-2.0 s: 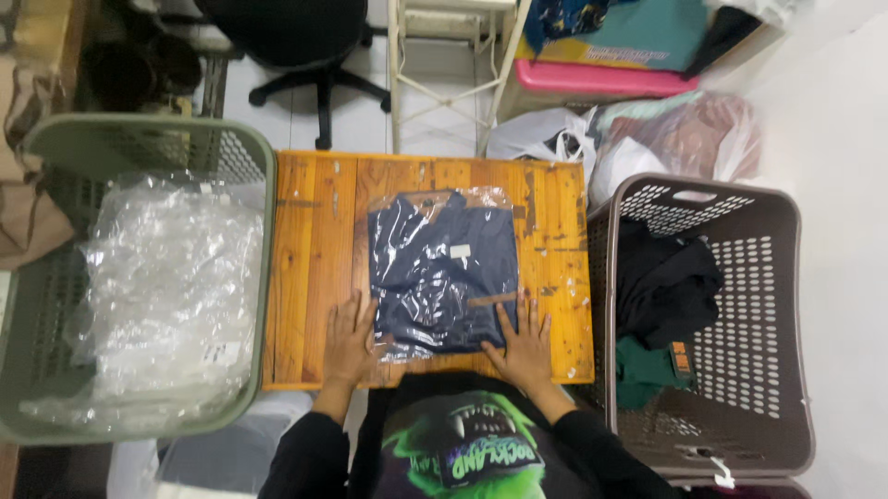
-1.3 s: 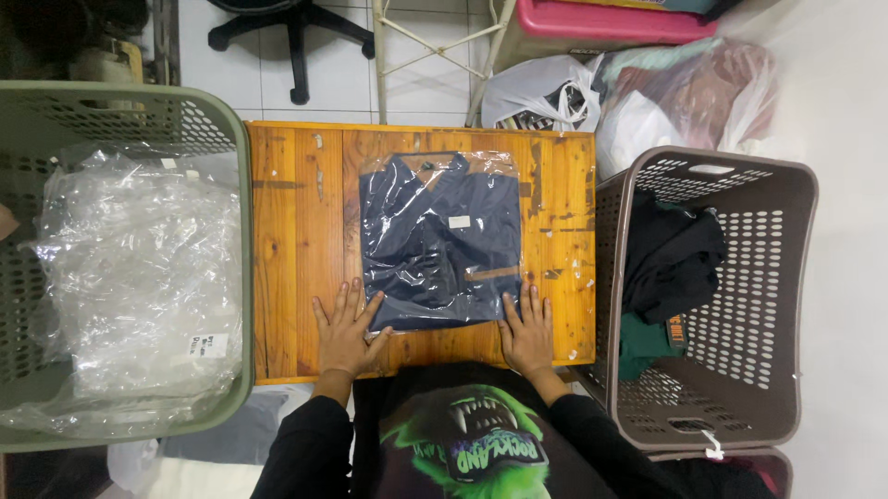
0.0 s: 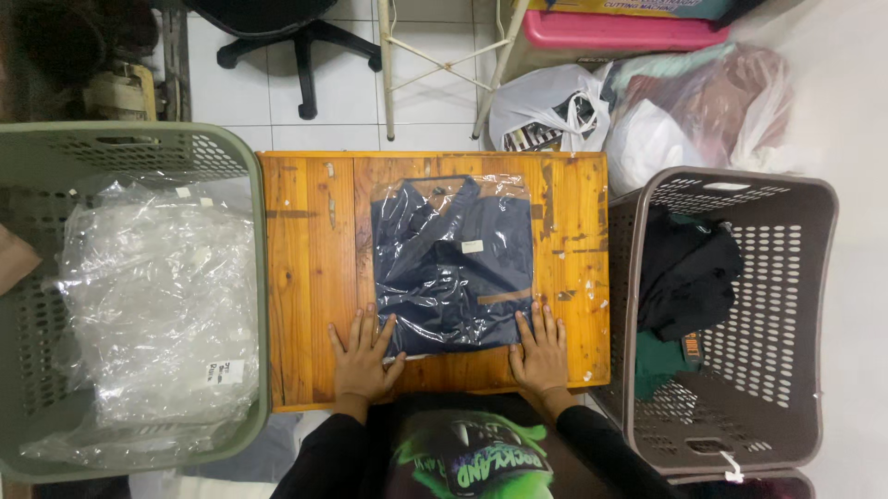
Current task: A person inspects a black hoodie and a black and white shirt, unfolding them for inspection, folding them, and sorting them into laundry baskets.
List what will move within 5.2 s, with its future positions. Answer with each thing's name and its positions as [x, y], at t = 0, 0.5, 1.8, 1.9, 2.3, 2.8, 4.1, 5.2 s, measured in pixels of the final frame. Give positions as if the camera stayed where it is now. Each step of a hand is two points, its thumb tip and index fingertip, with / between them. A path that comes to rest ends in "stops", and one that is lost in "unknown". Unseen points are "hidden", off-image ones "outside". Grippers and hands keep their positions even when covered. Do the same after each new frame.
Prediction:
clear plastic garment bag: [452, 263] [452, 263] [460, 266] [461, 266] [455, 264] [460, 269] [461, 273] [465, 280]
left hand: [405, 355]/[395, 315] [406, 362]/[393, 321] [468, 355]/[477, 319] [465, 358]/[477, 328] [466, 356]/[475, 326] [466, 358]/[475, 327] [457, 371]/[470, 336] [451, 382]/[446, 381]
right hand: [512, 345]/[516, 313] [513, 353]/[522, 320] [534, 353]/[550, 323] [532, 354]/[547, 324] [534, 353]/[539, 334] [538, 358]/[538, 354] [479, 388]/[482, 350] [493, 395]/[474, 367]

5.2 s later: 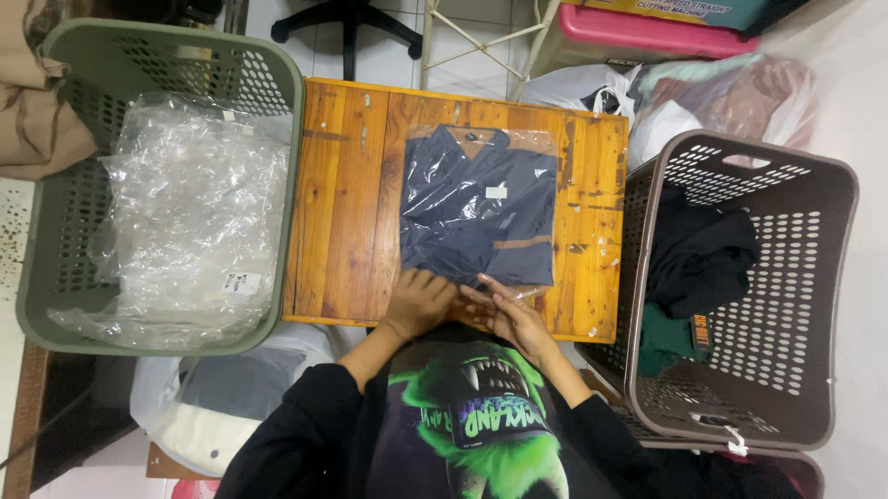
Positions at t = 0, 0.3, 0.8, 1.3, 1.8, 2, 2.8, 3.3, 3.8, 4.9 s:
navy shirt with tan trim: [477, 211] [477, 209] [475, 205] [469, 211] [476, 216] [476, 216] [415, 259] [435, 233] [455, 236] [526, 239]
clear plastic garment bag: [477, 212] [477, 212] [474, 204] [470, 210] [475, 220] [475, 220] [415, 256] [430, 228] [413, 228] [367, 196]
left hand: [454, 291]/[449, 291] [436, 288]/[435, 288] [454, 284]/[464, 267] [422, 289]/[414, 290] [400, 260]/[388, 256] [424, 268]/[409, 259] [332, 238]/[377, 234] [339, 223]/[344, 229] [325, 217]/[325, 214] [316, 280]/[296, 195]
right hand: [494, 298]/[478, 272] [485, 311]/[488, 267] [481, 296]/[477, 272] [480, 291]/[480, 259] [478, 296]/[470, 268] [475, 295]/[467, 259] [473, 319]/[443, 312] [499, 287]/[472, 280] [543, 276]/[510, 274] [457, 259]/[485, 225]

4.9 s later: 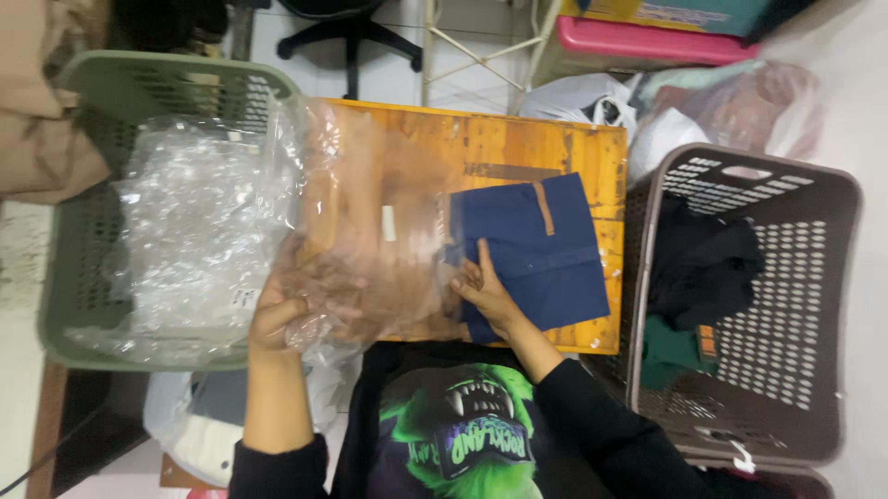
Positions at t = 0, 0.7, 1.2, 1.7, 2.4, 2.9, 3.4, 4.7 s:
navy shirt with tan trim: [524, 258] [513, 250] [513, 250] [513, 250] [513, 250] [513, 250] [513, 250] [433, 253]
clear plastic garment bag: [364, 229] [362, 242] [172, 248] [191, 243] [134, 231] [172, 236] [170, 235] [187, 237]
left hand: [315, 312]/[296, 231] [288, 340]/[267, 314] [184, 342]/[145, 326] [168, 290]/[137, 304] [115, 310]/[76, 335] [206, 318]/[175, 294] [210, 303]/[201, 298] [377, 287]/[357, 261]
right hand: [456, 280]/[484, 245] [430, 247]/[439, 225] [160, 236]/[134, 186] [252, 265]/[260, 211] [225, 211]/[240, 162] [229, 297]/[240, 261] [212, 276]/[213, 251] [451, 301]/[455, 273]

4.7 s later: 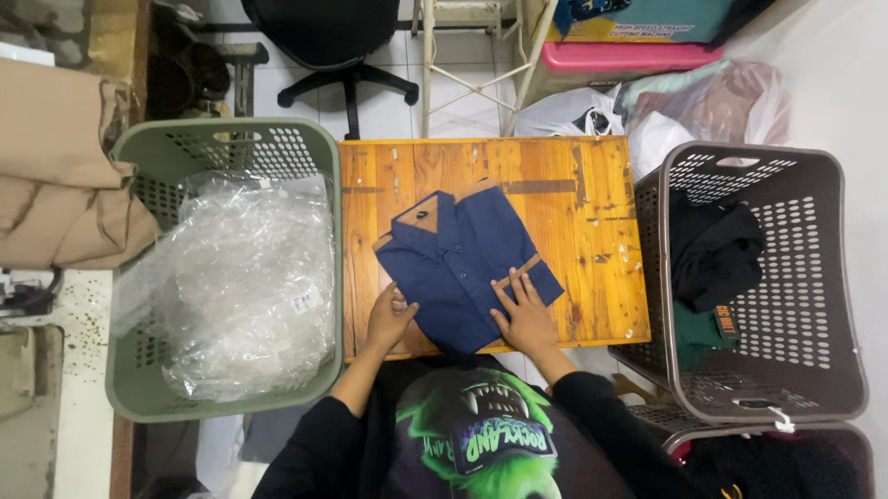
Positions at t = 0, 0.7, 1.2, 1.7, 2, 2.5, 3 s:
navy shirt with tan trim: [466, 268] [467, 288] stops
left hand: [419, 306]/[394, 284] [425, 310]/[405, 264] [426, 308]/[405, 264] [428, 309]/[409, 266] [427, 312]/[408, 267] [405, 308]/[387, 284] [428, 316]/[431, 302]
right hand: [493, 310]/[492, 283] [458, 242]/[460, 221] [456, 236]/[452, 233] [461, 251]/[457, 241] [470, 233]/[471, 226] [504, 242]/[502, 239] [482, 361]/[475, 359]

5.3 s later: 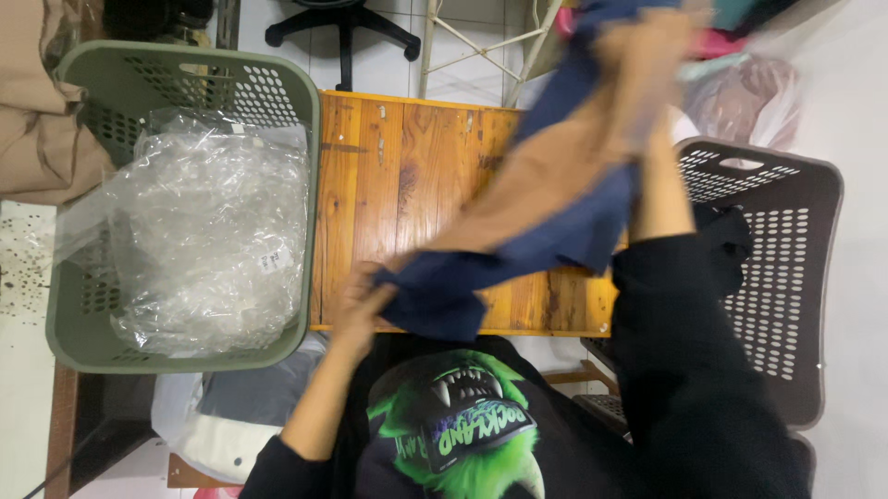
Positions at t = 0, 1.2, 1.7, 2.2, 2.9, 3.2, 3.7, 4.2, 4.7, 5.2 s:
navy shirt with tan trim: [541, 194] [462, 140] [439, 180] [456, 192] [548, 66] [482, 144] [465, 207] [471, 206] [471, 203] [464, 208]
left hand: [392, 288]/[381, 275] [307, 214]/[317, 211] [333, 258]/[340, 248] [303, 273]/[320, 273] [160, 60]/[204, 9] [288, 209]/[290, 205] [312, 286]/[306, 292] [325, 304]/[296, 275] [358, 330]/[299, 310] [335, 341]/[305, 317]
right hand: [644, 59]/[660, 36] [600, 195]/[606, 213] [494, 230]/[469, 244] [619, 235]/[607, 216] [862, 139]/[867, 98] [628, 250]/[642, 249] [607, 304]/[620, 309] [555, 296]/[576, 275] [570, 299]/[592, 276] [565, 299]/[589, 275]

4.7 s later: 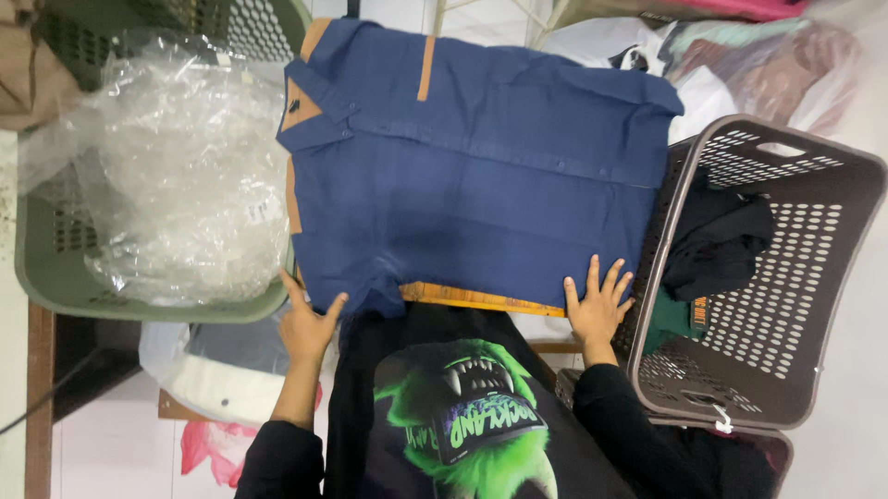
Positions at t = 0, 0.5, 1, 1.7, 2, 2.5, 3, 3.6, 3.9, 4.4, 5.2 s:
navy shirt with tan trim: [475, 169] [466, 175] [459, 175] [445, 182] [445, 186] [444, 189] [438, 212] [446, 213] [447, 212] [465, 214] [457, 217]
left hand: [343, 296]/[281, 270] [318, 305]/[287, 278] [378, 319]/[389, 283] [359, 328]/[381, 292] [344, 313]/[373, 291] [331, 317]/[358, 301] [308, 281]/[301, 234] [299, 272]/[299, 246] [297, 275]/[297, 243] [309, 302]/[318, 284] [359, 211]/[351, 172]
right hand: [569, 281]/[595, 259] [563, 280]/[592, 259] [411, 299]/[407, 261] [381, 302]/[377, 270] [409, 312]/[408, 285] [388, 330]/[380, 293] [474, 308]/[498, 287] [478, 311]/[500, 288] [478, 310]/[502, 286] [505, 339]/[526, 310] [431, 202]/[423, 173]

